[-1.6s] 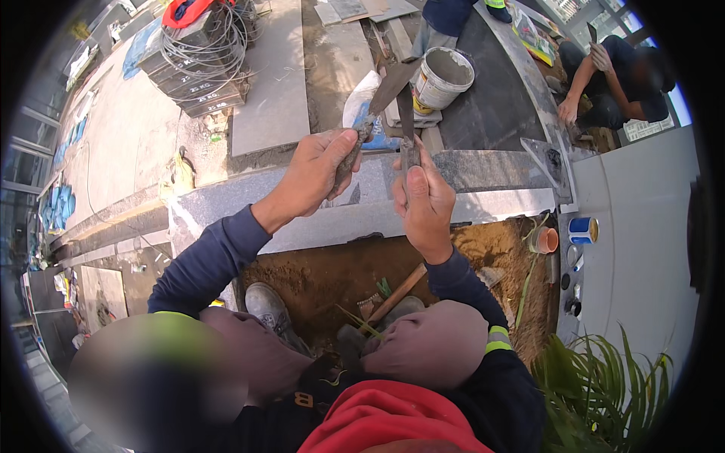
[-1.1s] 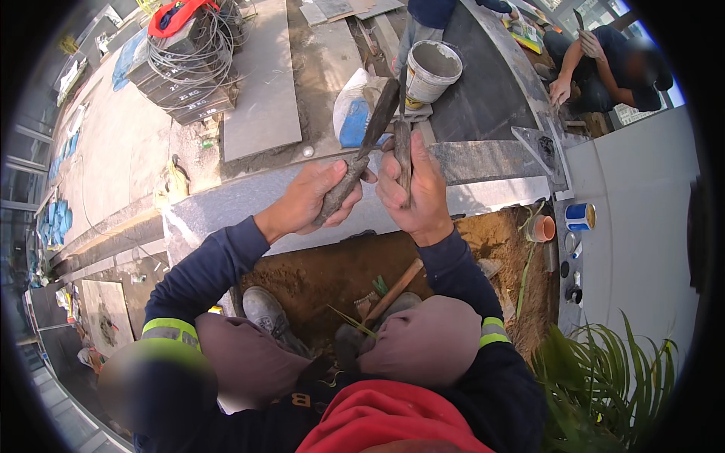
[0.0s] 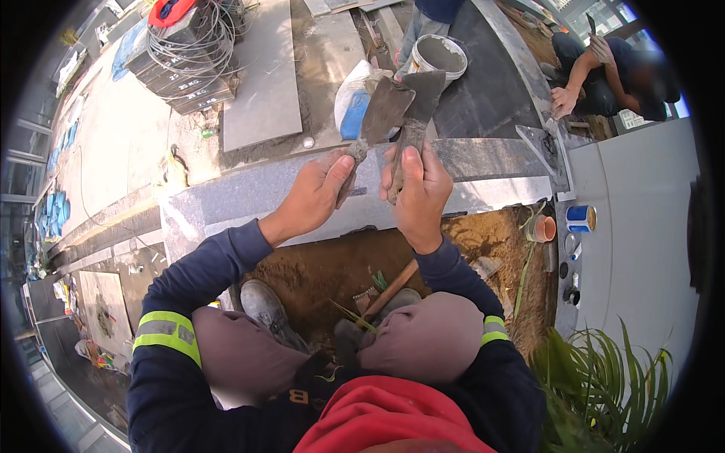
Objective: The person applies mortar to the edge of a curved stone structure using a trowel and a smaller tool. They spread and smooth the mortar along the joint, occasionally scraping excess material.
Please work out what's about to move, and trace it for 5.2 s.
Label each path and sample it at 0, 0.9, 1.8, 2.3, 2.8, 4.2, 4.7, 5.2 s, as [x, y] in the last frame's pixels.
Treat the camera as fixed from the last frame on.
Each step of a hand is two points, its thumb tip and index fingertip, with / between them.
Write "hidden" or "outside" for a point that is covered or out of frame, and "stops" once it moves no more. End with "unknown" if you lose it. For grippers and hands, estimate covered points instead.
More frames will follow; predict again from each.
wide-bladed metal trowel: [374, 127] [340, 112] [338, 116] [334, 116] [328, 110] [321, 111] [345, 139] [335, 168]
narrow putty knife with wooden handle: [415, 127] [400, 144] [375, 161] [389, 149] [373, 160] [371, 152] [368, 148] [389, 140]
left hand: [345, 152]/[352, 172] [339, 152]/[328, 139] [337, 157]/[324, 119] [326, 156]/[310, 119] [326, 148]/[306, 123] [303, 130]/[332, 135] [332, 158]/[350, 172] [330, 165]/[335, 177]
right hand: [412, 148]/[394, 144] [411, 166]/[389, 169] [391, 182]/[363, 182] [400, 168]/[372, 168] [388, 173]/[365, 178] [385, 164]/[366, 176] [381, 164]/[365, 177] [405, 158]/[383, 169]

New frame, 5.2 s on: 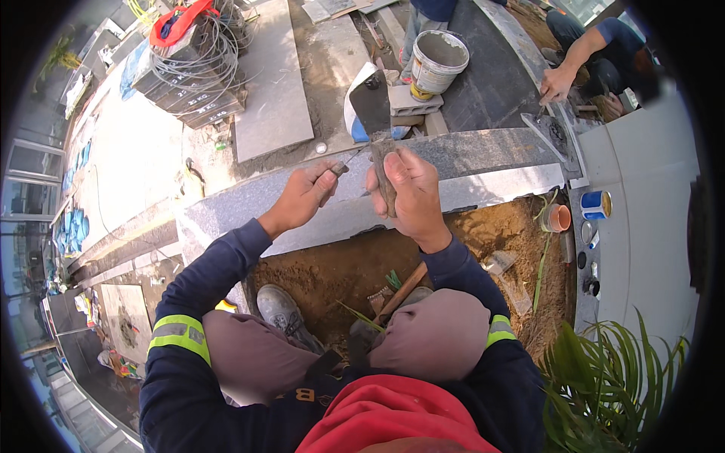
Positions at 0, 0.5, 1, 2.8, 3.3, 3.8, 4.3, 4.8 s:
wide-bladed metal trowel: [336, 170] [330, 128] [335, 152] hidden hidden hidden hidden hidden
narrow putty knife with wooden handle: [382, 138] [418, 151] [462, 156] [392, 188] [334, 264] [328, 249] [332, 249] [343, 258]
left hand: [330, 167]/[339, 179] [318, 154]/[302, 139] [320, 174]/[308, 153] [269, 130]/[280, 143] unknown
right hand: [397, 154]/[379, 167] [435, 157]/[420, 173] [469, 141]/[445, 161] [395, 198]/[390, 195] [334, 272]/[339, 260] [329, 258]/[335, 247] [337, 257]/[341, 247] [348, 266]/[350, 254]

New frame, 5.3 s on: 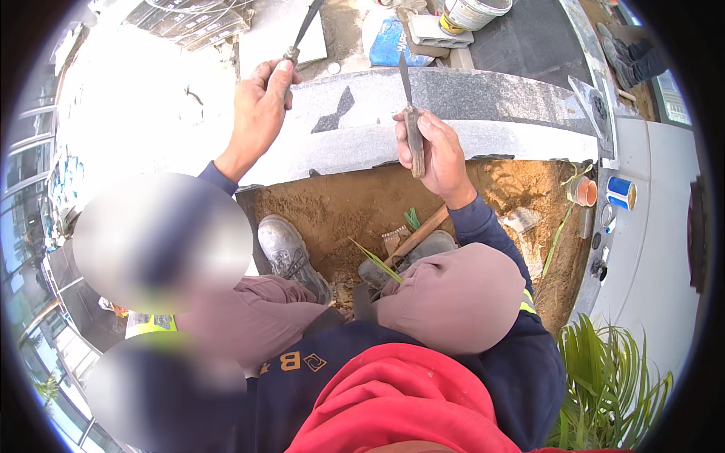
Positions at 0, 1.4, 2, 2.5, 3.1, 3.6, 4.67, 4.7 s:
wide-bladed metal trowel: [299, 41] [414, 75] [398, 39] [416, 73] [398, 62] [412, 97] [362, 43] [360, 44]
narrow putty knife with wooden handle: [411, 114] [440, 74] [432, 85] [446, 89] [423, 87] [448, 70] [458, 70] [450, 70]
left hand: [288, 67]/[295, 79] [376, 100]/[367, 106] [381, 79]/[364, 73] [392, 110]/[382, 104] [381, 109]/[371, 99] [383, 120]/[372, 111] [339, 73]/[363, 83] [337, 71]/[364, 79]
right hand: [421, 119]/[400, 118] [414, 98]/[432, 66] [418, 108]/[443, 77] [426, 102]/[431, 83] [407, 110]/[406, 95] [434, 96]/[434, 79] [448, 107]/[448, 82] [445, 105]/[439, 80]

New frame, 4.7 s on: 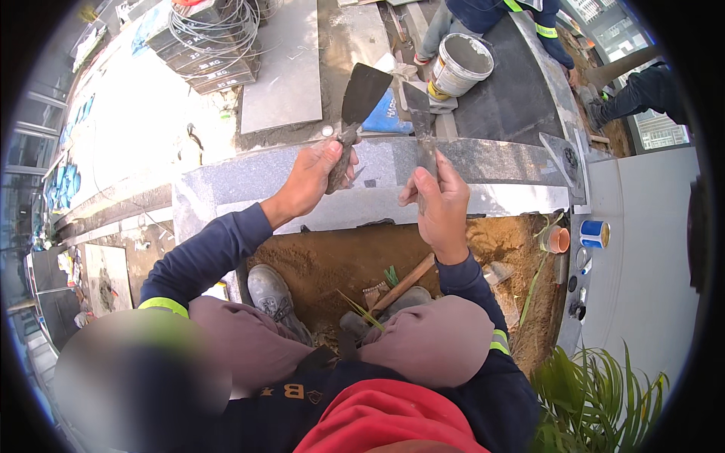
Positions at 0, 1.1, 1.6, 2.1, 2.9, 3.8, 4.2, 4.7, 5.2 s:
wide-bladed metal trowel: [356, 114] [374, 127] [378, 125] [340, 89] [356, 124] hidden hidden hidden hidden
narrow putty knife with wooden handle: [425, 139] [425, 154] [446, 120] [442, 135] [396, 140] [327, 252] [326, 244] stops
left hand: [336, 137]/[356, 145] [342, 149]/[368, 154] [343, 143]/[369, 159] [343, 123]/[330, 114] [354, 161]/[333, 130] [304, 118]/[285, 114] [297, 124]/[279, 123] [297, 129]/[279, 126] [292, 133]/[274, 128]
right hand: [419, 169]/[416, 147] [426, 164]/[407, 153] [461, 133]/[435, 132] [456, 151]/[428, 154] [407, 158]/[387, 164] [331, 266]/[334, 255] [329, 256]/[333, 247] [329, 252]/[334, 243] [336, 252]/[340, 243]

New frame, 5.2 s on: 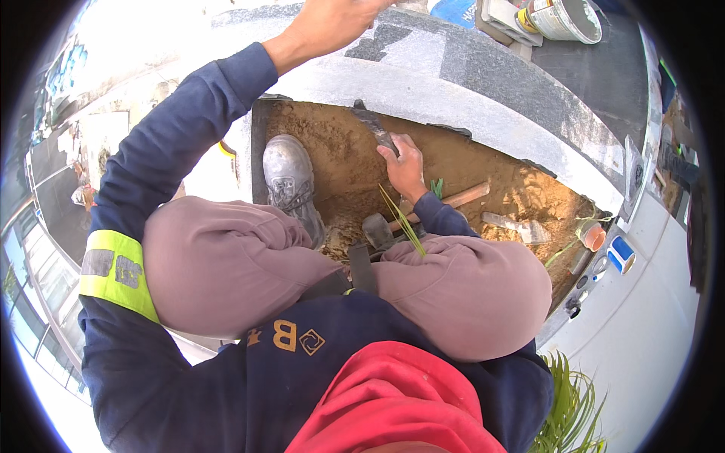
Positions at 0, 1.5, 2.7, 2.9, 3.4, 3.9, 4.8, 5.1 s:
narrow putty knife with wooden handle: [378, 131] [431, 42] stops
long light-gray stone strip: [435, 103] [435, 103] [470, 105] [472, 99] [471, 90] [451, 114] [444, 149] [449, 144]
left hand: outside [343, 28]/[343, 9] [302, 97]/[331, 48] [300, 90]/[330, 44] [272, 103]/[310, 50] [267, 141]/[300, 95] [292, 175]/[315, 125] [307, 169]/[330, 122]
right hand: [382, 146]/[389, 136] [440, 54]/[441, 32] [547, 224]/[545, 218] [552, 202]/[548, 194] [591, 198]/[583, 166] [585, 197]/[578, 176] [564, 212]/[564, 194] [564, 208]/[563, 189]

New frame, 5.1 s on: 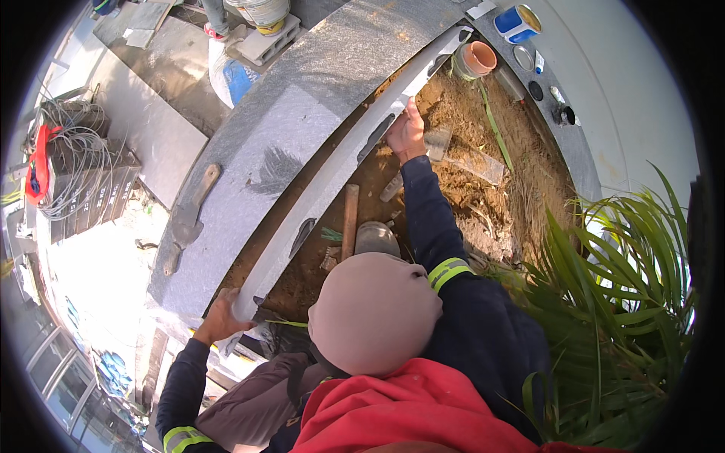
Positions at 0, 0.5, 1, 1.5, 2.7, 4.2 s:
long light-gray stone strip: [333, 176] [326, 175] [333, 177] [322, 184] [315, 204] [300, 193]
left hand: [254, 326]/[238, 289] [250, 315]/[237, 281] [258, 306]/[248, 273] [254, 298]/[240, 283] [249, 287]/[264, 289] [232, 272]/[243, 278]
right hand: [413, 99]/[396, 89] [409, 92]/[391, 84] [420, 89]/[408, 81] [405, 82]/[391, 78] [413, 77]/[400, 75] [410, 72]/[399, 74]

